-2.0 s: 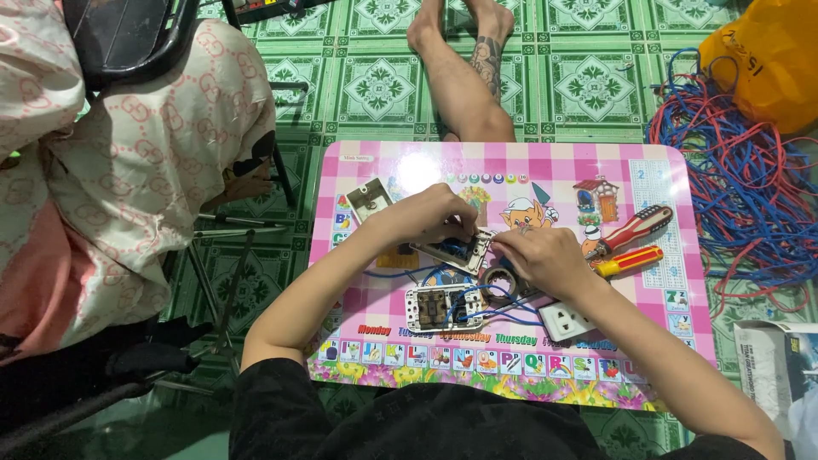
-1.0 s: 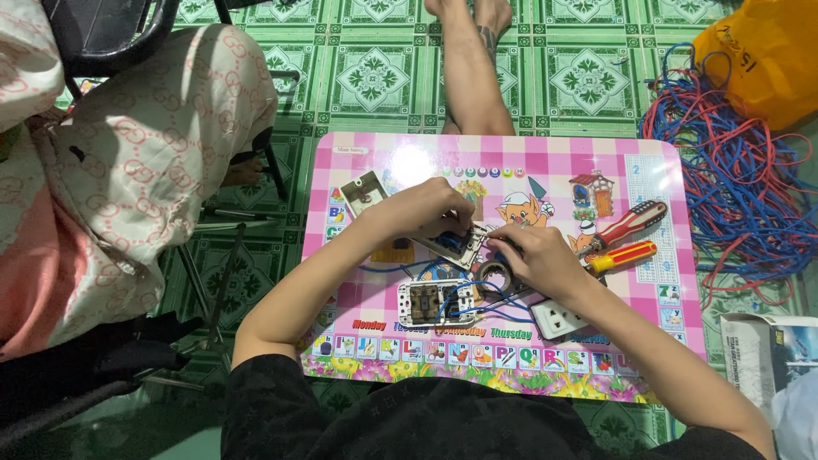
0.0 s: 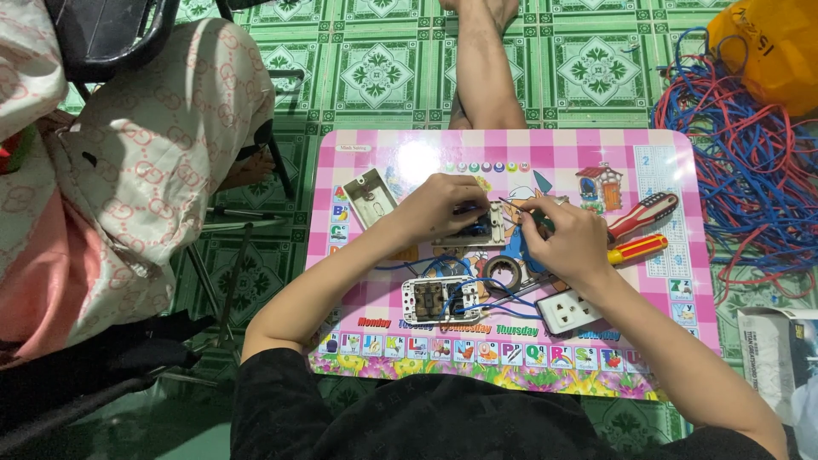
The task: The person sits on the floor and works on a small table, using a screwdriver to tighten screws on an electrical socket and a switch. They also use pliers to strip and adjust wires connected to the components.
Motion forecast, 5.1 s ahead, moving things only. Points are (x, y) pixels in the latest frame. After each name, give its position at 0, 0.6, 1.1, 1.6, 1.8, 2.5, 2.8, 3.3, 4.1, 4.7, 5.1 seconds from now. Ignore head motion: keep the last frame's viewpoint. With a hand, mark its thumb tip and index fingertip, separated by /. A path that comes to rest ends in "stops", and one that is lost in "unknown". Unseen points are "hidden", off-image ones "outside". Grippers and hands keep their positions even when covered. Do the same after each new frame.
white switch panel with dark blue modules: (469, 226) (470, 224) (470, 224) (477, 222) (476, 221) (489, 195) (490, 202) (486, 231) (478, 211) (488, 215) (489, 216)
small green-handled screwdriver: (533, 216) (533, 220) (533, 222) (534, 222) (531, 219) (542, 205) (569, 203) (559, 244) (549, 209) (556, 203) (557, 206)
left hand: (484, 211)/(486, 208) (475, 206)/(476, 207) (477, 204)/(480, 202) (488, 249)/(484, 199) (465, 247)/(482, 192) (486, 218)/(483, 167) (503, 231)/(496, 173) (484, 239)/(491, 219) (471, 234)/(490, 192) (477, 200)/(499, 192) (480, 205)/(500, 192)
right hand: (524, 214)/(523, 210) (523, 216)/(522, 213) (521, 217)/(521, 215) (521, 218)/(521, 214) (519, 217)/(519, 215) (538, 202)/(529, 194) (560, 206)/(577, 198) (563, 252)/(553, 245) (550, 209)/(540, 203) (563, 189)/(552, 187) (573, 186)/(576, 162)

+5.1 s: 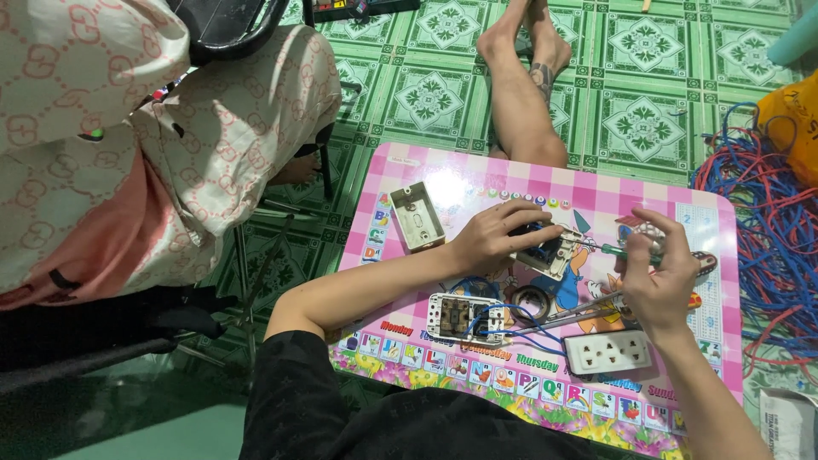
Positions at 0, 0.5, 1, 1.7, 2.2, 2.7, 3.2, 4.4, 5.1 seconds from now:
small green-handled screwdriver: (611, 250) (611, 246) (612, 248) (616, 249) (617, 254) (617, 267) (630, 263) (621, 259) (615, 244)
left hand: (534, 236)/(557, 227) (530, 231)/(557, 225) (529, 231)/(557, 225) (532, 227)/(558, 225) (528, 227)/(558, 229) (535, 269)/(561, 240) (538, 273)/(558, 242) (537, 260)/(564, 231) (544, 245)/(563, 224)
right hand: (632, 233)/(635, 212) (629, 237)/(642, 209) (623, 246)/(644, 212) (623, 249)/(640, 218) (637, 251)/(643, 231) (629, 270)/(638, 252) (641, 264)/(646, 262) (621, 258)/(635, 262) (617, 247)/(623, 242)

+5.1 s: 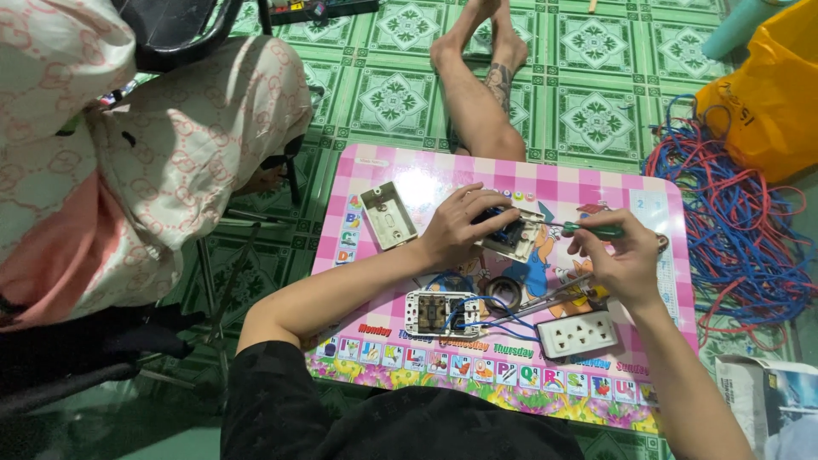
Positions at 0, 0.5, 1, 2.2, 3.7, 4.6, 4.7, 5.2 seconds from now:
white switch panel with dark blue modules: (507, 231) (510, 233) (507, 233) (516, 247) stops
small green-handled screwdriver: (574, 227) (566, 229) (573, 226) (573, 246) (576, 249) (571, 239) stops
left hand: (509, 233)/(525, 211) (503, 223)/(525, 213) (502, 226)/(522, 211) (515, 256)/(534, 230) (522, 247)/(543, 230) (520, 253)/(538, 224) (519, 253)/(536, 224) (515, 258)/(534, 232)
right hand: (576, 230)/(581, 224) (573, 235)/(570, 226) (580, 228)/(573, 224) (568, 242)/(562, 241) stops

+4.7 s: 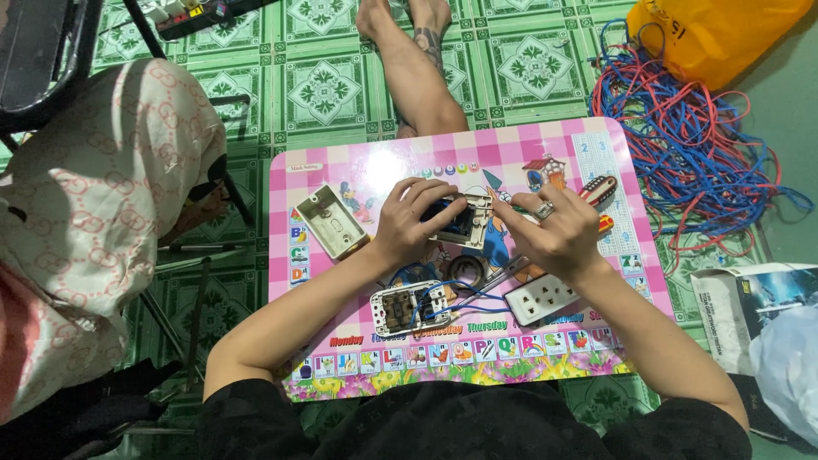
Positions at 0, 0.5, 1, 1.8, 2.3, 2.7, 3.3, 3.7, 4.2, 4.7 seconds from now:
small green-handled screwdriver: (509, 204) (505, 209) (501, 209) (488, 208) (489, 208) (491, 204) (487, 198) (488, 199) stops
left hand: (461, 231)/(471, 198) (458, 236)/(472, 206) (461, 236)/(478, 209) (458, 239)/(475, 212) (457, 231)/(477, 211) (458, 232)/(475, 209) (455, 232)/(469, 202) (457, 231)/(471, 200) (452, 245)/(477, 211) (453, 234)/(473, 206)

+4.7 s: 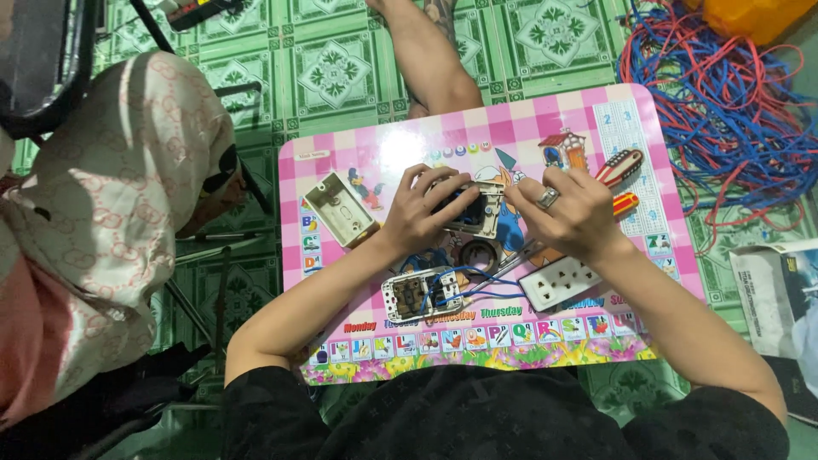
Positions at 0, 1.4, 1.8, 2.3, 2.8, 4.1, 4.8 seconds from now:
white switch panel with dark blue modules: (467, 207) (470, 213) (472, 212) (471, 216) (469, 215) (438, 183) (438, 183)
small green-handled screwdriver: (501, 185) (515, 196) (511, 193) (502, 195) (507, 195) (707, 199) (738, 183)
left hand: (461, 219)/(482, 188) (464, 230)/(470, 196) (463, 229)/(477, 197) (460, 228)/(480, 197) (460, 216)/(484, 191) (307, 280)/(295, 258) (291, 280)/(257, 237)
right hand: (520, 188)/(517, 193) (537, 201)/(515, 197) (537, 195)/(519, 197) (519, 190)/(514, 199) (507, 200)/(515, 204) (673, 193)/(703, 214) (692, 176)/(728, 210)

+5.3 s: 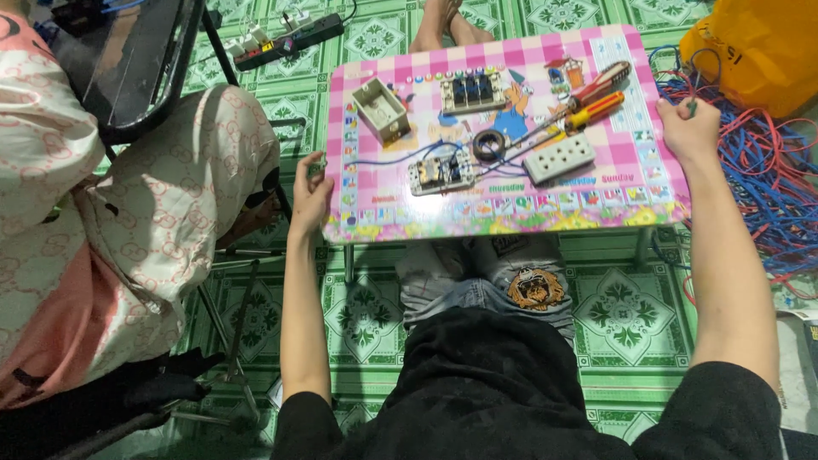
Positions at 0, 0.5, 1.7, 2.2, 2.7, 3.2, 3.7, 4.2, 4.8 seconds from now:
small green-handled screwdriver: (691, 106) (685, 107) outside outside (656, 8) (647, 28) (602, 54) (591, 91) (590, 124)
small pink cartoon folding table: (495, 128) (473, 123) (491, 16) (510, 14) (525, 6) (525, 6) (486, 4) (481, 34) (483, 58)
left hand: (332, 176)/(324, 158) (314, 162)/(324, 144) (375, 242)/(374, 253) (400, 262)/(391, 267) (394, 272)/(391, 268) (335, 253)/(331, 253) (337, 139)/(337, 136) (351, 122)/(342, 119) (345, 149)/(338, 148)
right hand: (660, 99)/(687, 119) (646, 117)/(676, 119) outside (648, 20)/(655, 10) (671, 21)/(673, 29) (645, 44)/(656, 36) (604, 68)/(599, 74) (598, 104)/(590, 110) (596, 133)/(595, 139)

